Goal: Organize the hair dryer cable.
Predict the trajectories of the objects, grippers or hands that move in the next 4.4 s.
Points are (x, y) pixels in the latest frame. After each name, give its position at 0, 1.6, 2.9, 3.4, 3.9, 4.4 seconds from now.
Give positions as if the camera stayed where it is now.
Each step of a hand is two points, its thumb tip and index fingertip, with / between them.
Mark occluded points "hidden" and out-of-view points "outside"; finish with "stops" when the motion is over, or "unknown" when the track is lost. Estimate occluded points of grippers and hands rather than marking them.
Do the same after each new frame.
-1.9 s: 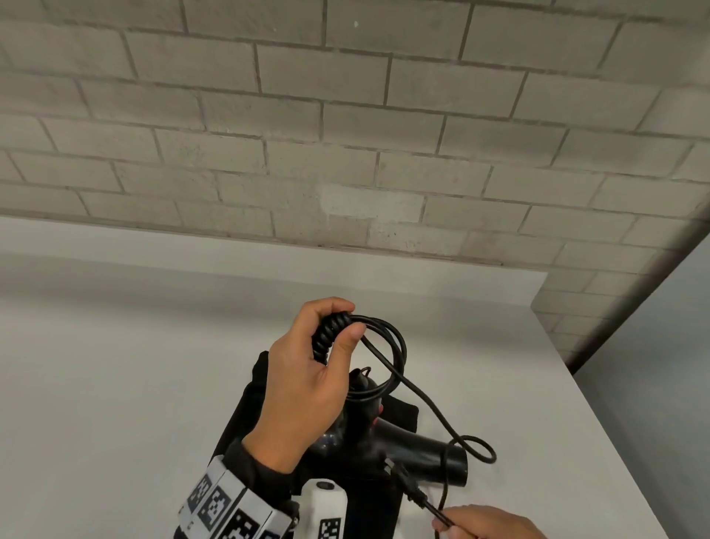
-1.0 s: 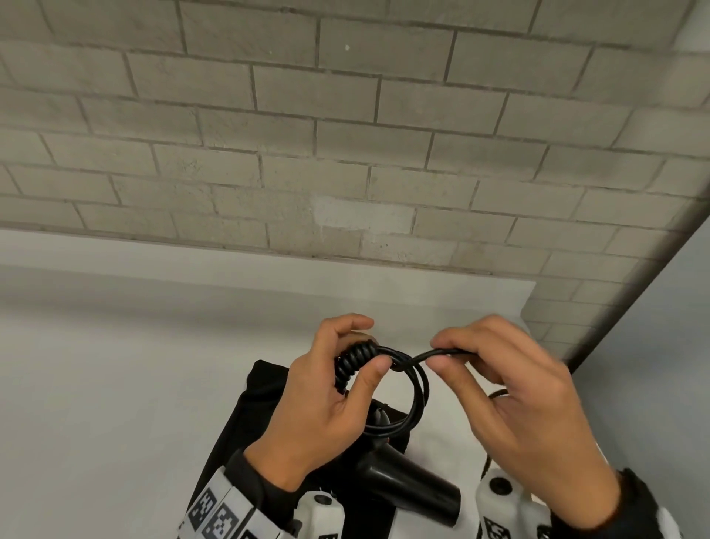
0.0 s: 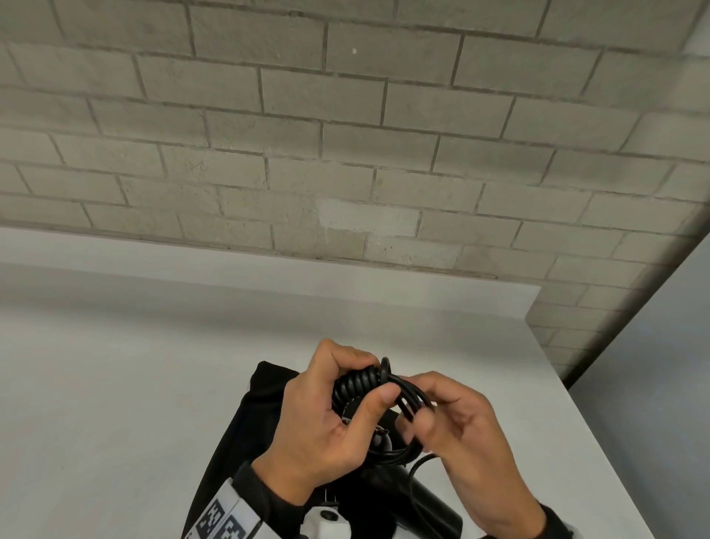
black hair dryer with power cord: (384, 458) (375, 421) hidden hidden hidden hidden
left hand: (393, 384)/(370, 359) (378, 345)/(371, 325) unknown
right hand: (410, 417)/(389, 397) (390, 402)/(395, 404) unknown

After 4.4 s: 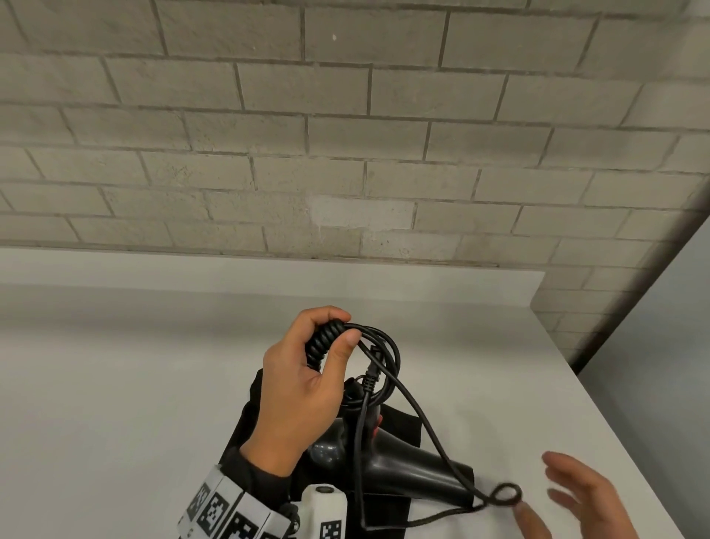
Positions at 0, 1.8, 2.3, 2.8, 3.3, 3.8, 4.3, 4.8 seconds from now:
black hair dryer with power cord: hidden (371, 426) (374, 439) (382, 467) (387, 470) (376, 464) (379, 448) (383, 448)

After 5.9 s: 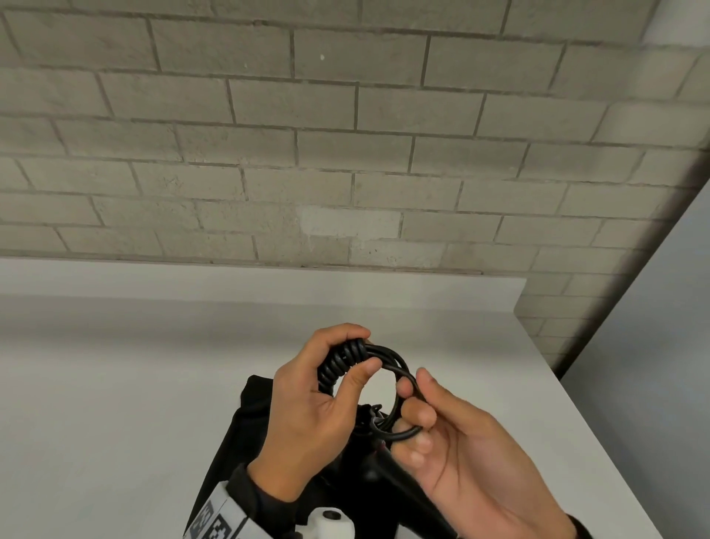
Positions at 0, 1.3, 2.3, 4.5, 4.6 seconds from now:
black hair dryer with power cord: (366, 440) (351, 435) (313, 426) (316, 431) (318, 433)
left hand: (373, 361)/(368, 335) (351, 358)/(344, 332) (319, 328)/(302, 305) (321, 349)/(313, 324) (321, 349)/(314, 325)
right hand: (417, 375)/(397, 391) (487, 517)/(448, 493) (516, 410)/(449, 389) unknown

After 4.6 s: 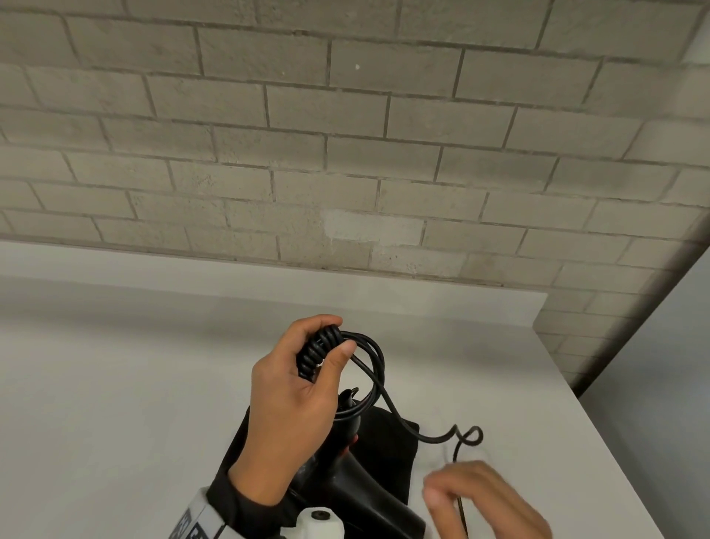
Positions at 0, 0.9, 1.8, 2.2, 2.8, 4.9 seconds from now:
black hair dryer with power cord: (343, 431) (345, 447) (351, 447) (351, 449) (354, 451) (346, 427)
left hand: (348, 349)/(343, 326) (378, 387)/(359, 350) (362, 380)/(349, 358) (375, 377)/(363, 345) (374, 376)/(365, 349) (348, 354)/(344, 329)
right hand: (441, 486)/(440, 505) (395, 319)/(387, 311) (365, 403)/(360, 392) (365, 400)/(359, 395) (351, 400)/(344, 400) (442, 490)/(397, 457)

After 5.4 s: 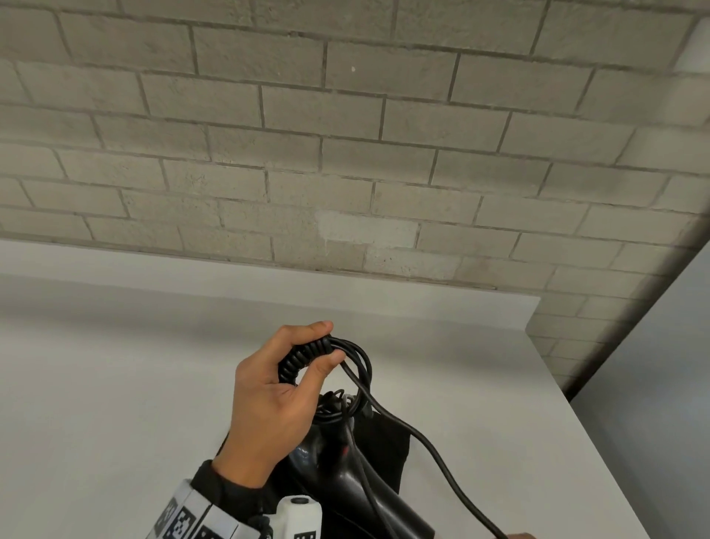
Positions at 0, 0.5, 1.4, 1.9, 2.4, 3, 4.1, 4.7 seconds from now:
black hair dryer with power cord: (333, 431) (346, 437) (369, 427) (354, 430) (355, 435) (360, 443) (362, 453) (356, 452)
left hand: (338, 359)/(333, 335) (351, 367)/(348, 343) (376, 365)/(370, 343) (353, 355)/(347, 333) (363, 364)/(354, 340) (368, 367)/(363, 344) (382, 400)/(368, 370) (372, 384)/(360, 360)
right hand: (518, 491)/(522, 524) (494, 499)/(501, 492) (334, 461)/(329, 448) (455, 516)/outside (434, 501)/outside (392, 438)/(388, 433) (380, 347)/(376, 351) (364, 438)/(369, 414)

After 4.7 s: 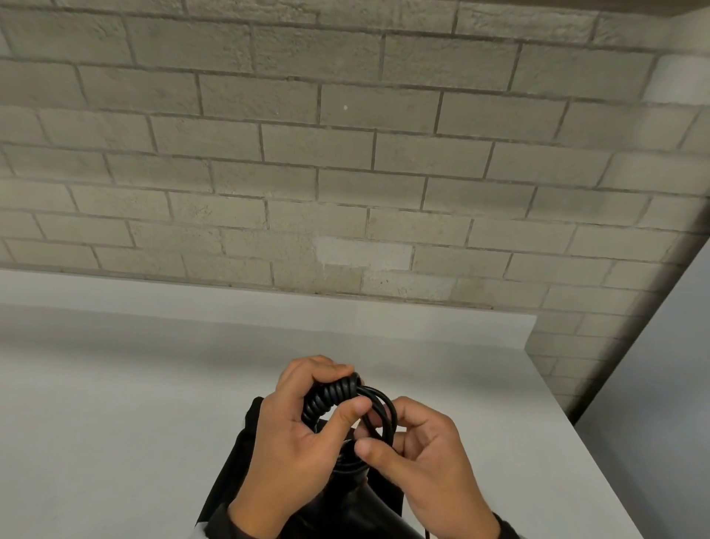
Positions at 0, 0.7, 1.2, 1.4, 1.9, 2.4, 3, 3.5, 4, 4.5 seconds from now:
black hair dryer with power cord: (348, 472) (355, 475) (351, 466) (358, 466) (352, 455) (351, 449) (336, 439) (348, 448) stops
left hand: (363, 404)/(351, 381) (368, 401)/(366, 372) (362, 391)/(354, 368) (369, 392)/(358, 371) (365, 383)/(353, 359) (356, 377)/(349, 351) (330, 362)/(324, 344) (343, 369)/(339, 353) (353, 373)/(348, 354) (334, 365)/(330, 348)
right hand: (356, 458)/(362, 434) (360, 449)/(362, 436) (361, 435)/(381, 404) (367, 425)/(368, 411) (384, 413)/(380, 444) (414, 436)/(381, 435) (410, 505)/(398, 497) (441, 508)/(465, 479) (351, 471)/(347, 477) unknown

